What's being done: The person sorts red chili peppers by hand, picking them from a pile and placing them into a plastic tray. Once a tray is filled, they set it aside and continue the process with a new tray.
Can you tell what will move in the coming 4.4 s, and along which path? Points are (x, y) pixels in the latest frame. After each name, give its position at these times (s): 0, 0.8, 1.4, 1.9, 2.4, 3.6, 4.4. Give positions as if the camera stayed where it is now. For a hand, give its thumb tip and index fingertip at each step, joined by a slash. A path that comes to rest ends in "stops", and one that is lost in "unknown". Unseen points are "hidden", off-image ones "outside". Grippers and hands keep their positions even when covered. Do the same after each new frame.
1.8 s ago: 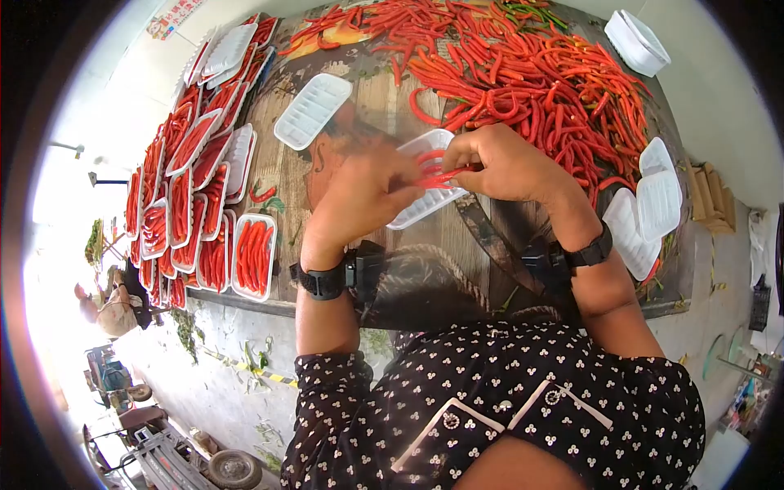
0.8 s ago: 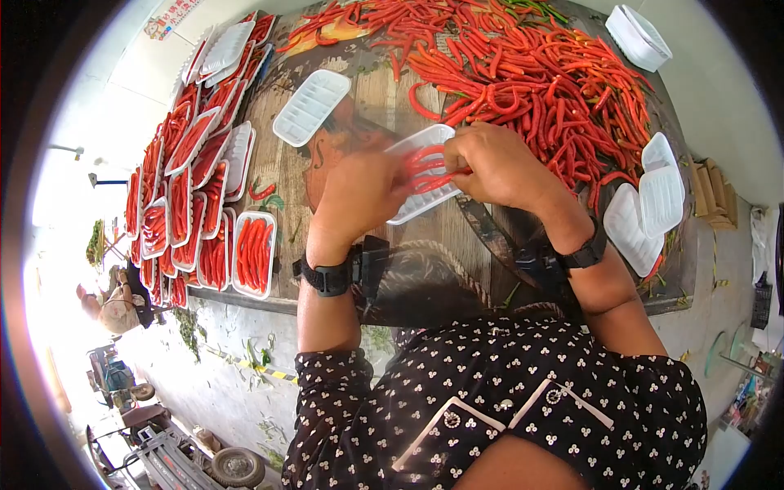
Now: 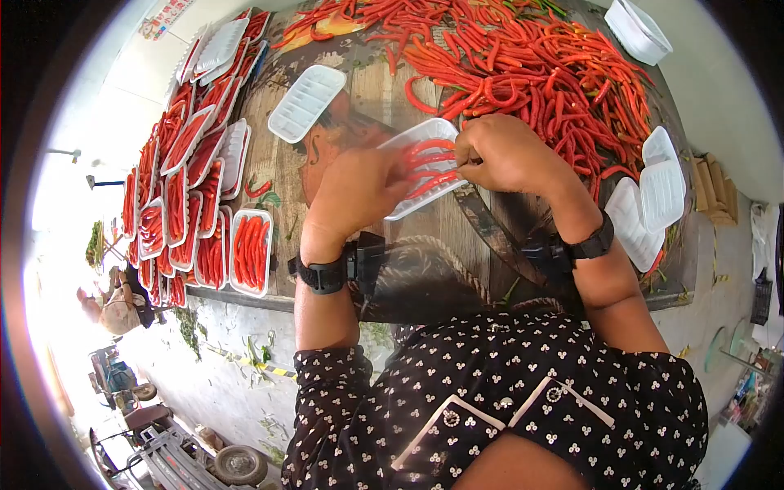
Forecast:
red chili pepper: (431, 184) (435, 182) (435, 162) (435, 163) (438, 172) stops
right hand: (469, 170)/(473, 162) (473, 170)/(470, 163) (455, 153)/(455, 147) (464, 153)/(454, 145) (459, 170)/(464, 159) (473, 169)/(475, 161) (465, 168)/(468, 156)

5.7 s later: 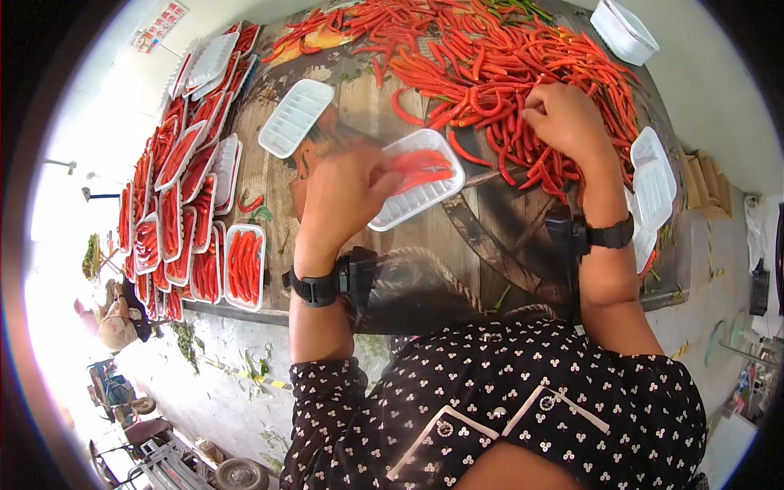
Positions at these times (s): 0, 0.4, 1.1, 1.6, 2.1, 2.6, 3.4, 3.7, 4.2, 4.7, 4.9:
red chili pepper: hidden hidden (516, 108) (408, 176) (405, 185) (405, 194) (401, 195) (400, 194) (410, 194) stops
orange-red chili pepper: hidden hidden hidden hidden hidden hidden hidden hidden hidden (543, 104) (543, 86)
left hand: (395, 177)/(383, 171) (371, 161)/(365, 159) (371, 161)/(367, 153) (406, 186)/(405, 163) (382, 196)/(373, 189) (381, 212)/(372, 201) (380, 209)/(370, 199) (382, 206)/(369, 195) (386, 201)/(370, 195) stops
right hand: (529, 114)/(534, 111) (515, 116)/(529, 107) (527, 116)/(530, 107) (443, 183)/(428, 174) (436, 185)/(428, 176) (436, 185)/(435, 182) (422, 184)/(430, 183) (422, 186)/(430, 183) (545, 102)/(553, 100) (544, 111)/(545, 91) (551, 96)/(538, 68)

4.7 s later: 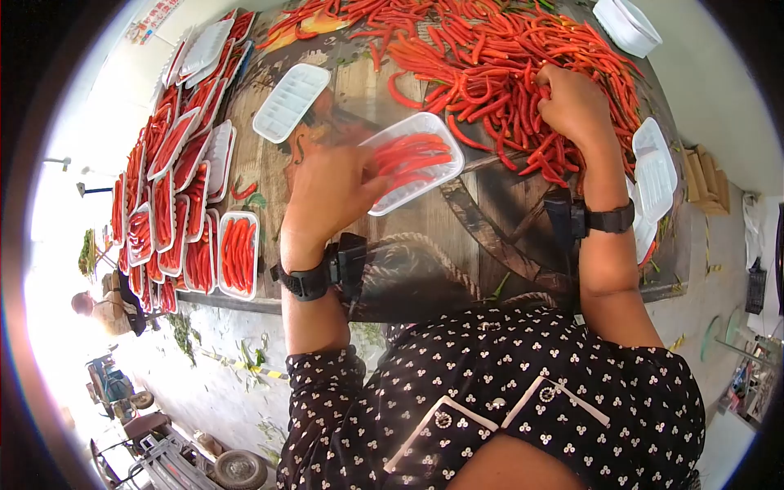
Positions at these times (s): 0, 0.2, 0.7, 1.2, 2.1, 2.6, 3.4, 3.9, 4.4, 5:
white plastic tray: (409, 163) (409, 163) (404, 162) (404, 162) (404, 162) (400, 160) (383, 176) (386, 173) (387, 171) (394, 165)
orange-red chili pepper: (544, 91) (545, 72) (431, 146) (419, 175) stops
left hand: (381, 184)/(365, 177) (384, 185)/(367, 178) (398, 187)/(388, 172) (402, 191)/(396, 181) (401, 190)/(393, 182) (404, 188)/(391, 180) (399, 178)/(391, 172) (400, 177)/(390, 170) (386, 174)/(373, 169) (402, 180)/(383, 175)
right hand: (545, 97)/(546, 78) (553, 82)/(540, 54) (437, 150)/(429, 140) (435, 166)/(430, 161) (455, 172)/(446, 163) (459, 166)/(454, 163) outside outside outside outside

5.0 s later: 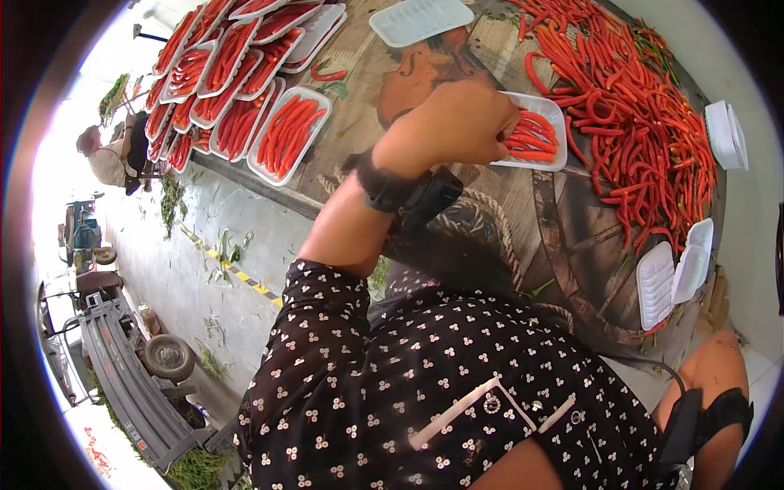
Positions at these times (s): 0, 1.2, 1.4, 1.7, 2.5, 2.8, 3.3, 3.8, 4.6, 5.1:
red chili pepper: hidden hidden hidden hidden hidden hidden (612, 104) (535, 119) (525, 114) (526, 114)
left hand: (508, 146)/(491, 131) (506, 149)/(498, 135) (506, 151)/(499, 136) (511, 143)/(500, 129) (509, 136)/(499, 122) (514, 135)/(504, 122) (510, 126)/(501, 112) (521, 125)/(515, 111) (484, 130)/(477, 124) (481, 148)/(477, 132)
right hand: outside (553, 159)/(556, 155) (551, 156)/(556, 154) (584, 149)/(587, 140) (619, 132)/(620, 123) (640, 116)/(646, 108) (614, 108)/(614, 100) (540, 129)/(532, 112) (535, 164)/(536, 160) (546, 163)/(546, 160)

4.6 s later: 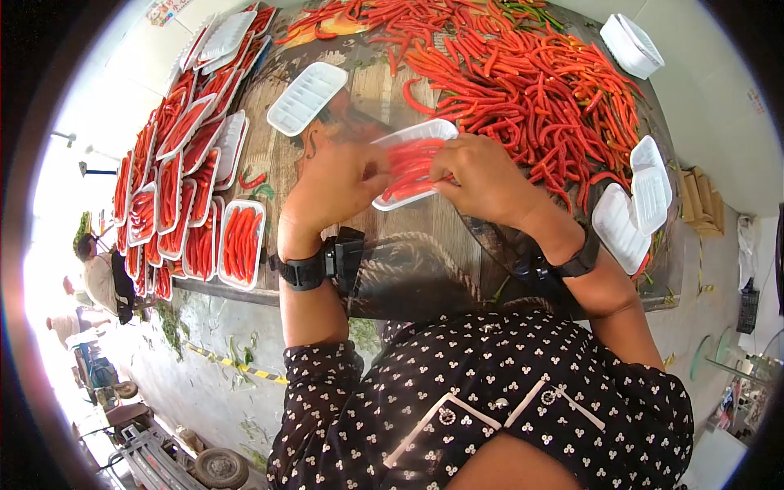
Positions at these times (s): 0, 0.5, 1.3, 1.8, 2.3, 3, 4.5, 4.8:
red chili pepper: hidden hidden hidden hidden hidden hidden (506, 99) (487, 98)
left hand: (384, 178)/(377, 176) (390, 194)/(381, 182) (391, 198)/(386, 184) (392, 195)/(384, 186) (391, 193)/(388, 182) (393, 191)/(388, 182) (400, 181)/(387, 176) (403, 159)/(395, 148)
right hand: (443, 184)/(443, 179) (452, 178)/(451, 175) (450, 178)/(452, 177) (449, 176)/(454, 173) (445, 177)/(454, 179) (447, 175)/(453, 174) (516, 113)/(511, 99) (489, 100)/(481, 92)

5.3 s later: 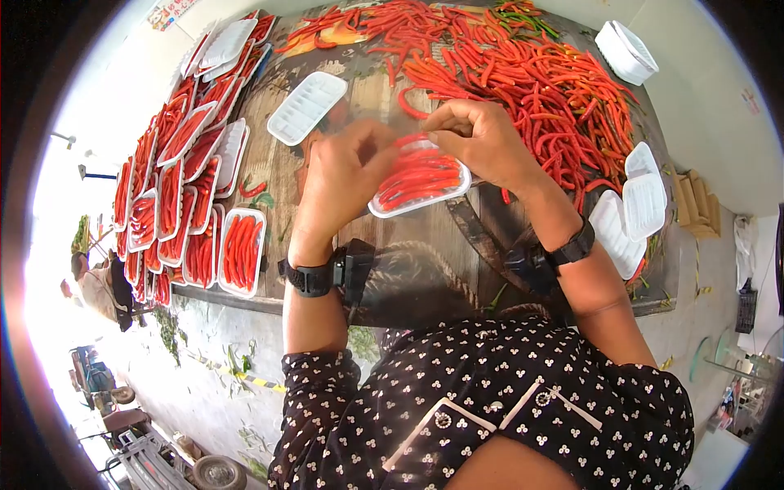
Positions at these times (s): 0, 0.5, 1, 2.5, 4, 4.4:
red chili pepper: hidden hidden hidden (476, 80) (410, 150) (413, 146)
left hand: (392, 152)/(386, 145) (387, 149)/(385, 142) (391, 150)/(389, 145) (380, 147)/(379, 142) (393, 160)/(396, 148) (388, 168)/(389, 154)
right hand: (431, 140)/(425, 130) (435, 141)/(432, 131) (437, 141)/(437, 136) (483, 82)/(477, 73) (430, 148)/(429, 140) (436, 143)/(434, 137)

